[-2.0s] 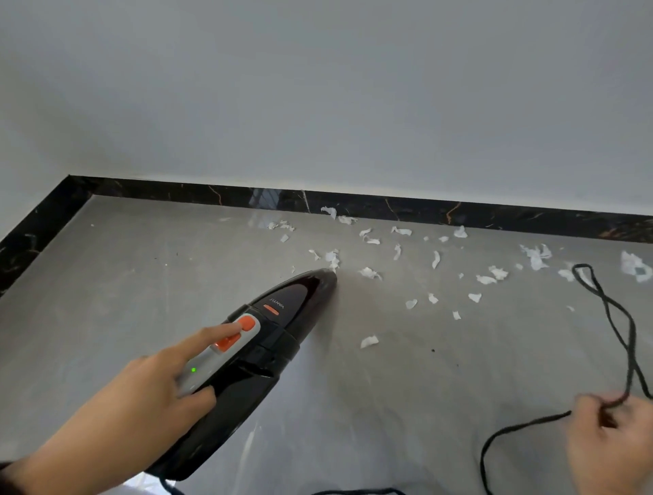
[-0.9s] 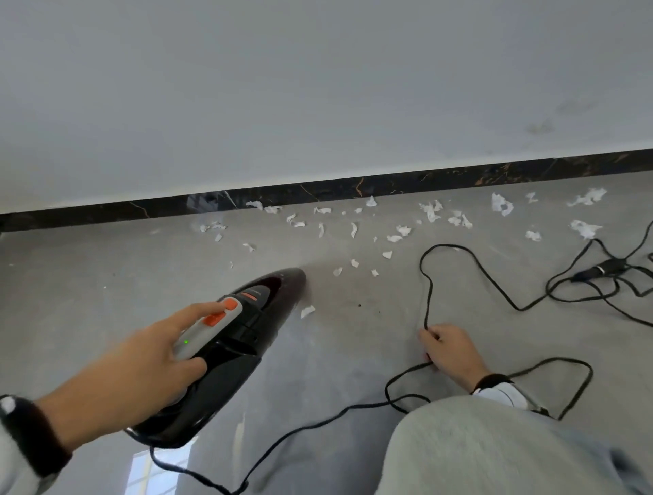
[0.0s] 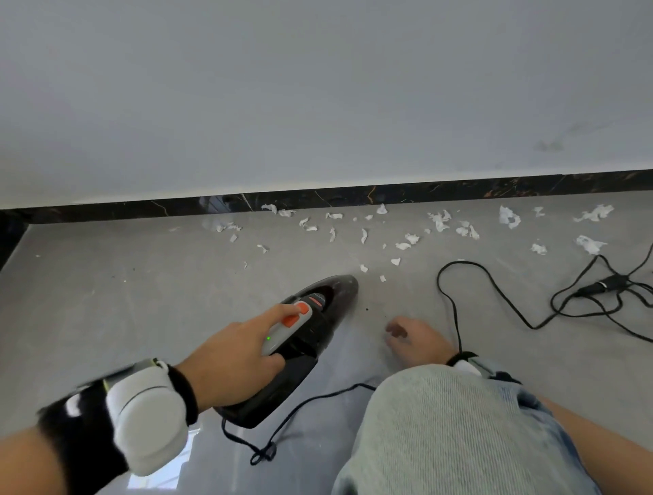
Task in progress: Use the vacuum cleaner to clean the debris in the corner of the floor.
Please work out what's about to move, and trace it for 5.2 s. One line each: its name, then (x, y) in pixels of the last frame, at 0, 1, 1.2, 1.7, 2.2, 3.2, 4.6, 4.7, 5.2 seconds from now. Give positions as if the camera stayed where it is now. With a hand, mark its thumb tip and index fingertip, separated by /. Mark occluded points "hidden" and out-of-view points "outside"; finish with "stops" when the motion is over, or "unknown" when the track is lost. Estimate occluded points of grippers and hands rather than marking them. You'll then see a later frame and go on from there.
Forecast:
black handheld vacuum cleaner: (296, 342) (252, 317) (242, 306) (207, 269) (211, 284) (250, 278) (304, 289) (309, 296) (346, 279)
left hand: (282, 348)/(308, 299) (237, 313)/(239, 273) (226, 298)/(223, 266) (193, 260)/(188, 231) (199, 274)/(199, 244) (237, 288)/(246, 248) (295, 296)/(317, 255) (305, 298)/(324, 258) (351, 278)/(361, 241)
right hand: (386, 338)/(386, 333) (255, 275)/(249, 301) (241, 263)/(235, 290) (213, 235)/(204, 254) (227, 253)/(218, 272) (270, 253)/(262, 270) (328, 268)/(313, 285) (334, 272)/(318, 289) (368, 247)/(349, 269)

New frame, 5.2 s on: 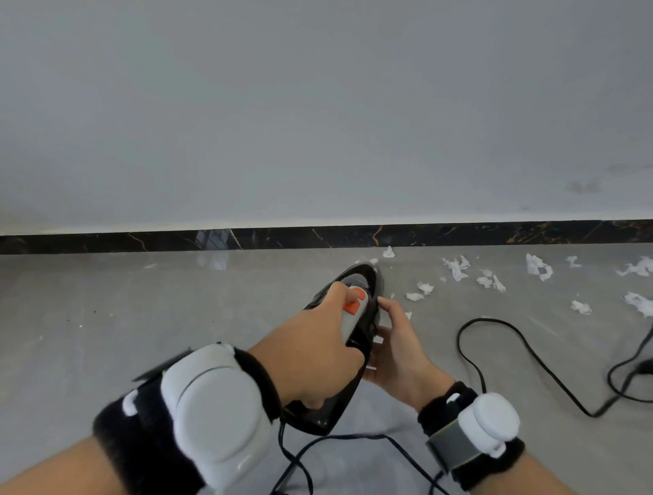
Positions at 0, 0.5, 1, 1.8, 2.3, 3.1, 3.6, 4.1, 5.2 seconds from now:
black handheld vacuum cleaner: (345, 342) (353, 355) (374, 411) (399, 359) (352, 356) (346, 328) (370, 323) (425, 331) (557, 383)
black power cord: (481, 378) (481, 378) (481, 378) (481, 378) (481, 378) (481, 378) (481, 378) (557, 375) outside
left hand: (352, 346)/(365, 294) (355, 363)/(375, 306) (382, 425)/(401, 351) (409, 357)/(429, 302) (360, 359)/(379, 294) (351, 334)/(365, 276) (378, 327)/(393, 277) (419, 329)/(442, 282) (553, 384)/(555, 326)
right hand: (373, 300)/(349, 326) (385, 312)/(359, 337) (400, 368)/(367, 395) (430, 316)/(397, 339) (388, 317)/(353, 335) (382, 292)/(352, 313) (404, 291)/(374, 309) (484, 380)/(492, 372) (574, 472)/(558, 407)

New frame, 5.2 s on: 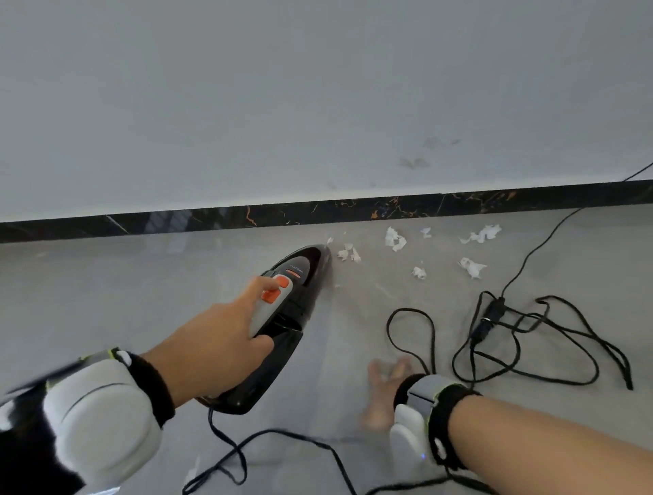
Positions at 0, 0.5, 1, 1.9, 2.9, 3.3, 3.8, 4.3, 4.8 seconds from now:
black handheld vacuum cleaner: (273, 325) (259, 461) outside (319, 409) (353, 311) (371, 342) (410, 351) (415, 308) (415, 346)
left hand: (268, 325)/(284, 278) (222, 494)/(254, 413) outside (321, 426)/(332, 363) (361, 310)/(354, 267) (383, 339)/(383, 289) (434, 347)/(434, 298) (428, 308)/(428, 264) (430, 345)/(432, 293)
right hand: (365, 409)/(377, 359) (320, 324)/(317, 348) (219, 415)/(215, 452) (331, 330)/(306, 363) (368, 273)/(335, 283) (388, 283)/(347, 294) (428, 290)/(389, 299) (435, 264)/(399, 272) (428, 287)/(389, 300)

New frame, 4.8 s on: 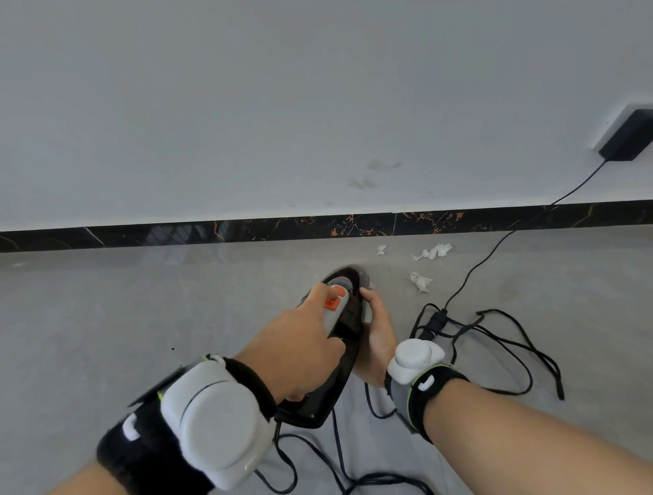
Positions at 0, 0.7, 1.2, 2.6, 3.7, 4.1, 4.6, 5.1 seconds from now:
black handheld vacuum cleaner: (335, 342) (349, 332) (370, 288) (389, 342) (381, 342) (397, 311) (405, 291) (403, 316)
left hand: (334, 334)/(342, 288) (355, 323)/(363, 285) (378, 277)/(380, 248) (394, 330)/(410, 292) (387, 336)/(404, 290) (403, 304)/(411, 269) (409, 284)/(418, 250) (414, 312)/(423, 269)
right hand: (356, 289)/(325, 304) (373, 287)/(341, 299) (398, 258)/(360, 269) (415, 305)/(382, 309) (407, 313)/(388, 314) (415, 288)/(395, 290) (426, 268)/(403, 272) (424, 296)/(401, 296)

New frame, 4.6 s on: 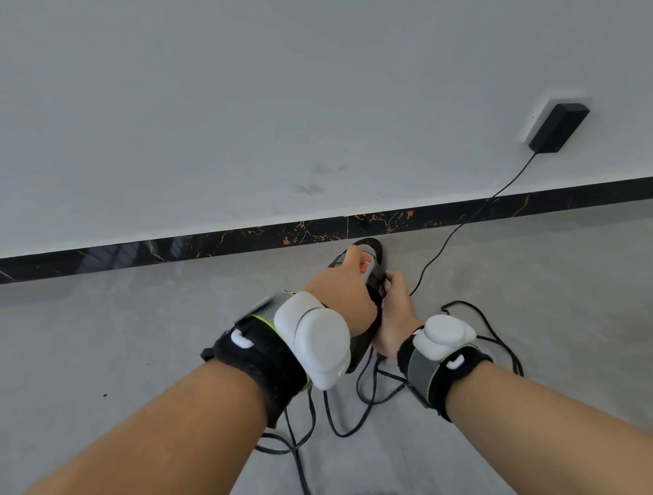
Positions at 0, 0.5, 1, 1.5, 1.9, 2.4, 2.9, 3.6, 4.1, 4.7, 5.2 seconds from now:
black handheld vacuum cleaner: (359, 301) (358, 330) (359, 297) (287, 336) (163, 375) outside outside outside outside outside outside
left hand: (359, 297)/(366, 259) (366, 329)/(372, 279) (363, 299)/(366, 261) (286, 344)/(291, 296) (140, 382)/(151, 328) outside outside outside outside outside outside
right hand: (379, 274)/(358, 279) (379, 303)/(357, 305) (384, 269)/(360, 276) (321, 303)/(296, 313) (191, 333)/(192, 346) outside outside outside outside outside outside

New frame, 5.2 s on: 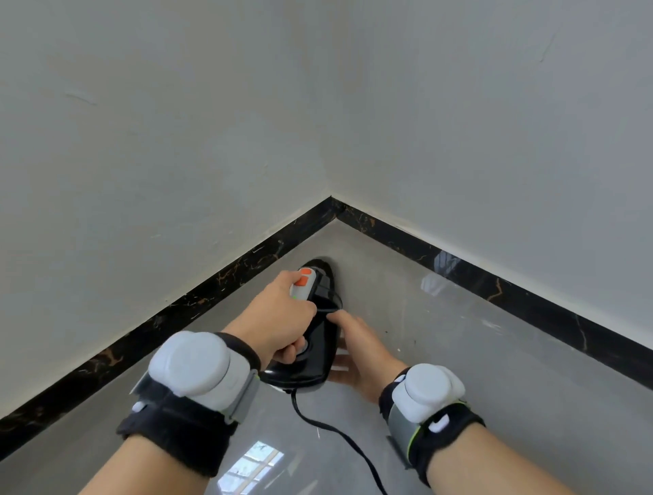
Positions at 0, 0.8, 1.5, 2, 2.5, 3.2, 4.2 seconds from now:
black handheld vacuum cleaner: (309, 325) (337, 273) (244, 427) outside (217, 491) (372, 478) (456, 494)
left hand: (305, 301)/(303, 268) (337, 266)/(332, 237) (223, 430)/(219, 380) outside outside/(192, 444) outside/(388, 435) outside/(512, 442)
right hand: (325, 318)/(322, 320) (360, 311)/(361, 299) (257, 423)/(287, 367) outside (258, 384)/(228, 422) (411, 372)/(364, 404) (516, 396)/(441, 413)

